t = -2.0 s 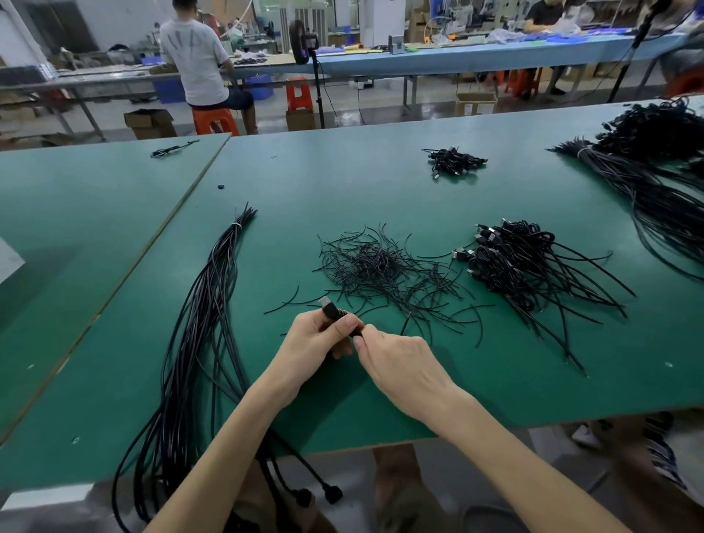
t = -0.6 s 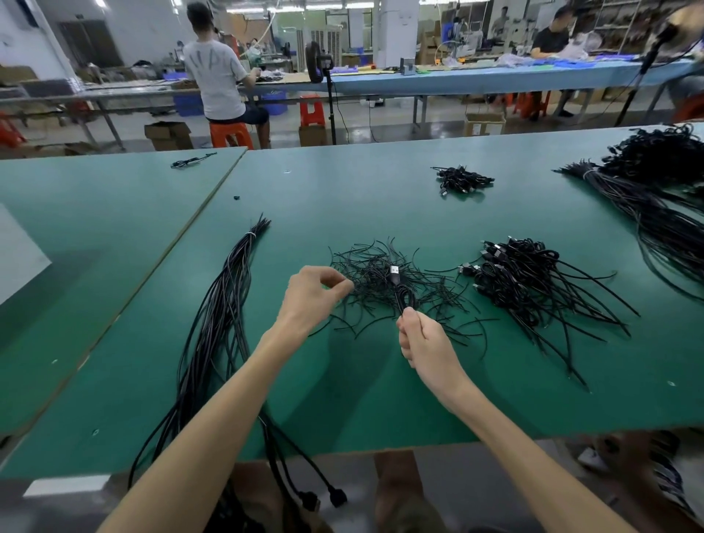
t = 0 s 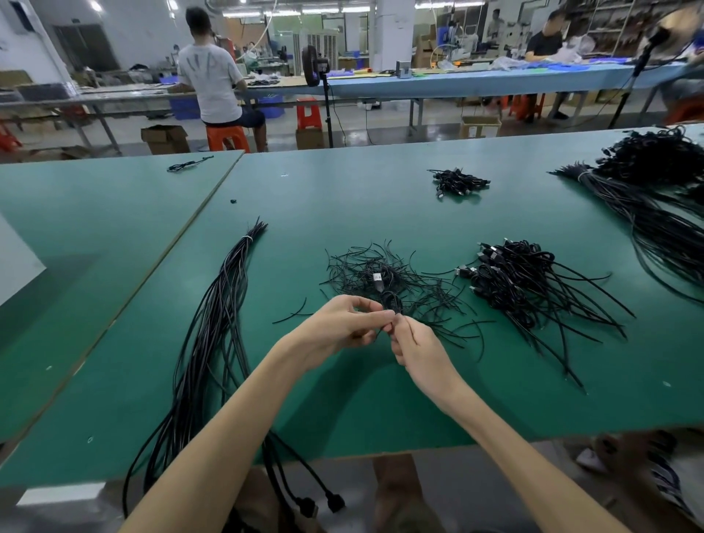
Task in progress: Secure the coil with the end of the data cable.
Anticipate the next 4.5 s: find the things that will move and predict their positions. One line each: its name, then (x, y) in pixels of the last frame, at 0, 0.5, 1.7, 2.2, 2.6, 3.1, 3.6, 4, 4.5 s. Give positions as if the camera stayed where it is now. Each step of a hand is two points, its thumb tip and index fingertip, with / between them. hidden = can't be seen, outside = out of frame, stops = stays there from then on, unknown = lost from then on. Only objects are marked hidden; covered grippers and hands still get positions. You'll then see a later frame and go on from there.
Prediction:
black USB data cable: (392, 307) (379, 311) (381, 319) (381, 318) (381, 316) (376, 313) (377, 316) (380, 314) (383, 312)
thin black twist tie: (393, 320) (384, 322) (387, 334) (386, 333) (384, 324) (378, 321) (378, 324) hidden hidden
left hand: (396, 316)/(385, 318) (389, 323)/(401, 298) (387, 339)/(402, 319) (389, 338)/(393, 318) (387, 325)/(387, 325) (384, 319)/(377, 332) (379, 327)/(382, 336) (375, 322)/(377, 332) (383, 322)/(378, 332)
right hand: (397, 315)/(386, 340) (389, 320)/(374, 345) (388, 317)/(369, 340) (389, 314)/(385, 348) (389, 313)/(374, 341) (381, 321)/(375, 345) (385, 320)/(377, 347) (388, 318)/(386, 351) (390, 316)/(395, 348)

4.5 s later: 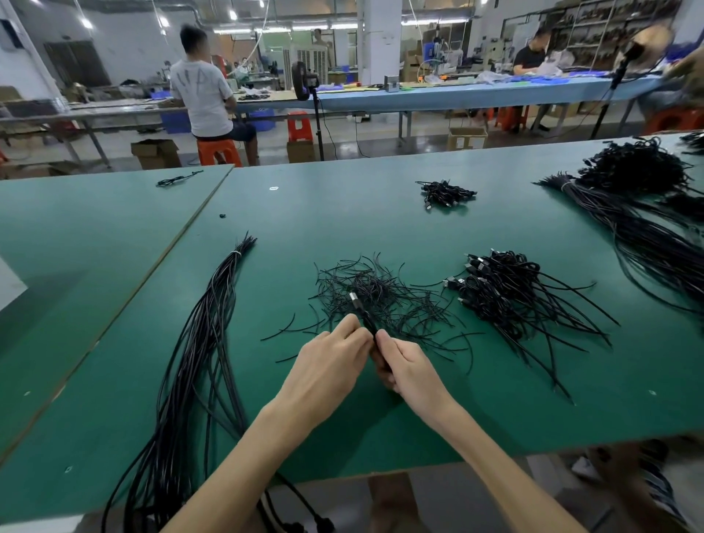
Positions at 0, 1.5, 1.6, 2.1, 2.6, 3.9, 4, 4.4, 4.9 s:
black USB data cable: (371, 327) (380, 360) (380, 361) (376, 342) (356, 341) (381, 352) (379, 351) (370, 342) (388, 356)
thin black twist tie: hidden (375, 355) (374, 354) (367, 342) hidden (373, 345) (372, 346) (366, 343) (379, 356)
left hand: (371, 338)/(366, 347) (369, 355)/(367, 368) (369, 353)/(366, 367) (360, 333)/(355, 349) (356, 342)/(348, 351) (370, 342)/(365, 353) (365, 342)/(363, 353) (359, 339)/(364, 352) (378, 351)/(376, 373)
right hand: (378, 331)/(383, 364) (385, 327)/(369, 333) (373, 340)/(372, 330) (375, 348)/(376, 336) (361, 349)/(368, 365) (377, 339)/(373, 317) (377, 339)/(370, 316) (370, 359)/(368, 324) (384, 356)/(385, 347)

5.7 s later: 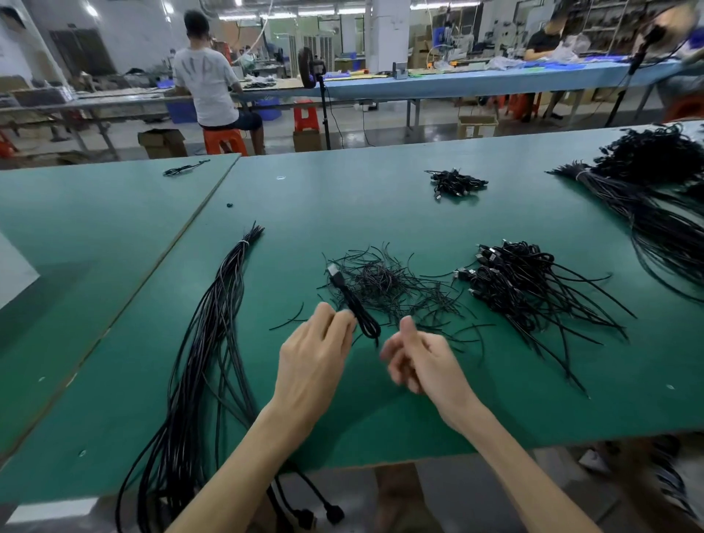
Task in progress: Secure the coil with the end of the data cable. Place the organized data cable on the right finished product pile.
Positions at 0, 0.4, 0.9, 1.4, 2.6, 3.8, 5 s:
black USB data cable: (357, 310) (412, 369) (411, 369) (393, 348) (396, 336) (387, 336) (403, 291)
thin black twist tie: (355, 312) (403, 362) (401, 364) (388, 348) (390, 332) (386, 336) hidden
left hand: (345, 320)/(341, 325) (381, 368)/(385, 376) (397, 361)/(383, 373) (382, 340)/(369, 356) (384, 325)/(384, 340) (386, 336)/(388, 333) (414, 281)/(409, 288)
right hand: (402, 318)/(382, 355) (394, 325)/(381, 337) (390, 340)/(388, 316) (389, 338)/(387, 327) (386, 346)/(395, 329) (392, 338)/(390, 347) (379, 345)/(375, 356)

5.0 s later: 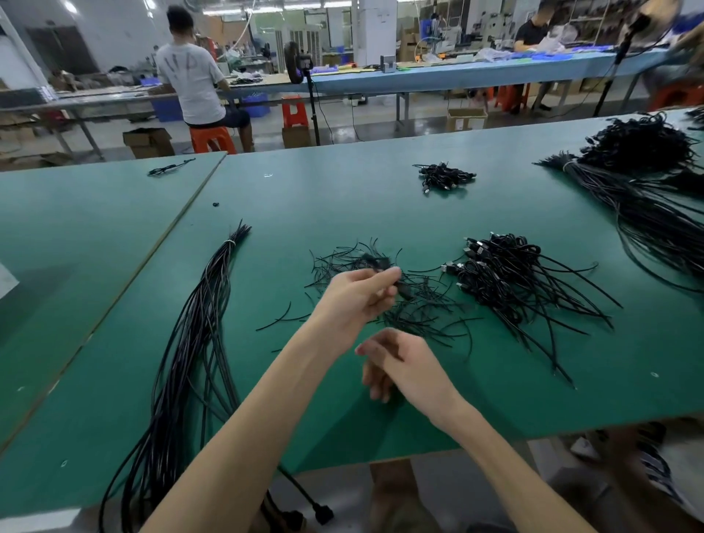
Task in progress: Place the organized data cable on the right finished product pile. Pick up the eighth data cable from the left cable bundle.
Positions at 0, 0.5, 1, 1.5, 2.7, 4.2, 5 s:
black USB data cable: (387, 288) (492, 282) (493, 286) (493, 286) hidden hidden hidden
black USB data cable: hidden hidden hidden hidden (230, 333) (344, 348) (393, 271)
left hand: (400, 277)/(395, 284) (480, 286)/(479, 281) (474, 292)/(479, 274) (242, 298)/(239, 294) (236, 305)/(219, 317) (253, 299)/(244, 280) (254, 284)/(286, 278)
right hand: (365, 343)/(362, 354) (370, 356)/(362, 357) (371, 376)/(371, 384) (357, 353)/(356, 363) (357, 360)/(355, 368) (336, 302)/(318, 311) (428, 290)/(419, 283)

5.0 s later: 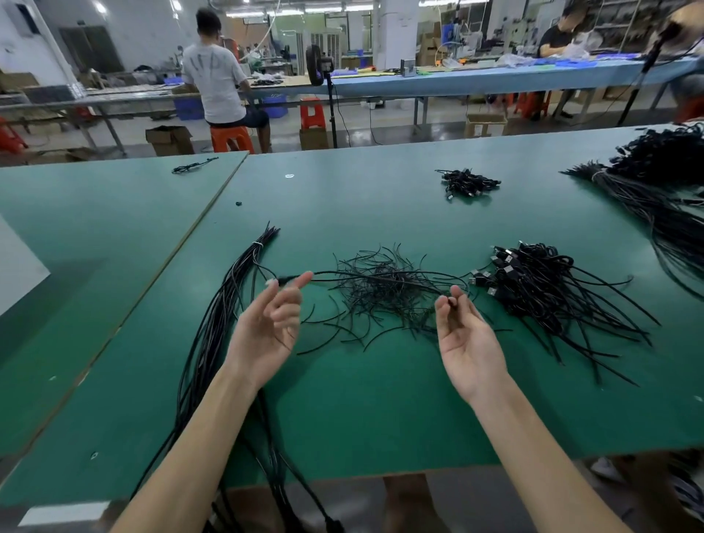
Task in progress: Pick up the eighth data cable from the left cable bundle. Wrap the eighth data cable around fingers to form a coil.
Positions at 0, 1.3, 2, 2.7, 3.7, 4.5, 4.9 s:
black USB data cable: (424, 278) (349, 378) (329, 325) (359, 341) (350, 324) (348, 328) (349, 337)
left hand: (283, 285)/(314, 280) (264, 286)/(302, 284) (259, 271)/(306, 260) (317, 256)/(338, 286) (375, 336)/(371, 318) (361, 292)/(339, 341) (370, 347)/(337, 367)
right hand: (458, 299)/(449, 291) (383, 344)/(372, 348) (378, 341)/(386, 303) (372, 344)/(383, 386) (384, 343)/(369, 342) (360, 363)/(367, 377) (383, 351)/(379, 348)

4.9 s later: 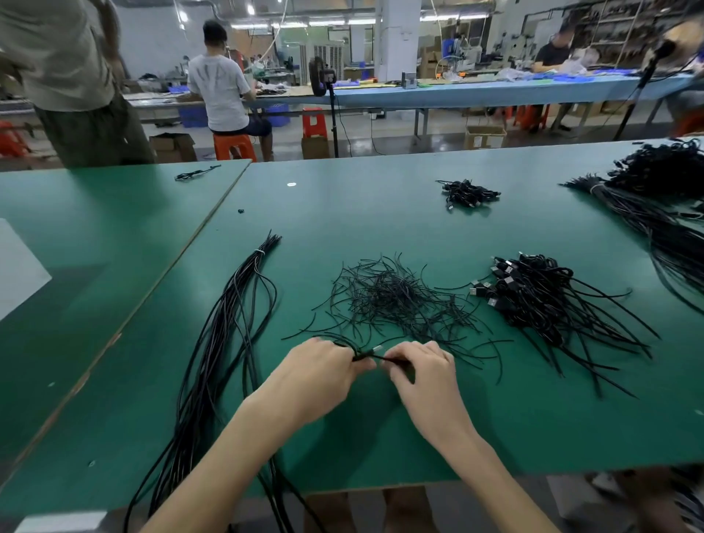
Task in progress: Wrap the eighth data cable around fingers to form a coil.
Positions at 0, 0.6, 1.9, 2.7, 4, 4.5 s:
black USB data cable: (350, 346) (364, 340) (342, 355) (367, 347) (364, 353) (365, 356)
left hand: (371, 356)/(337, 376) (371, 324)/(392, 323) (365, 367)/(333, 382) (369, 311)/(405, 322) (362, 314)/(386, 352) (370, 322)/(364, 364)
right hand: (384, 361)/(380, 358) (384, 354)/(369, 351) (380, 361)/(369, 355) (379, 357)/(386, 359) (370, 369)/(367, 333) (370, 372)/(369, 341)

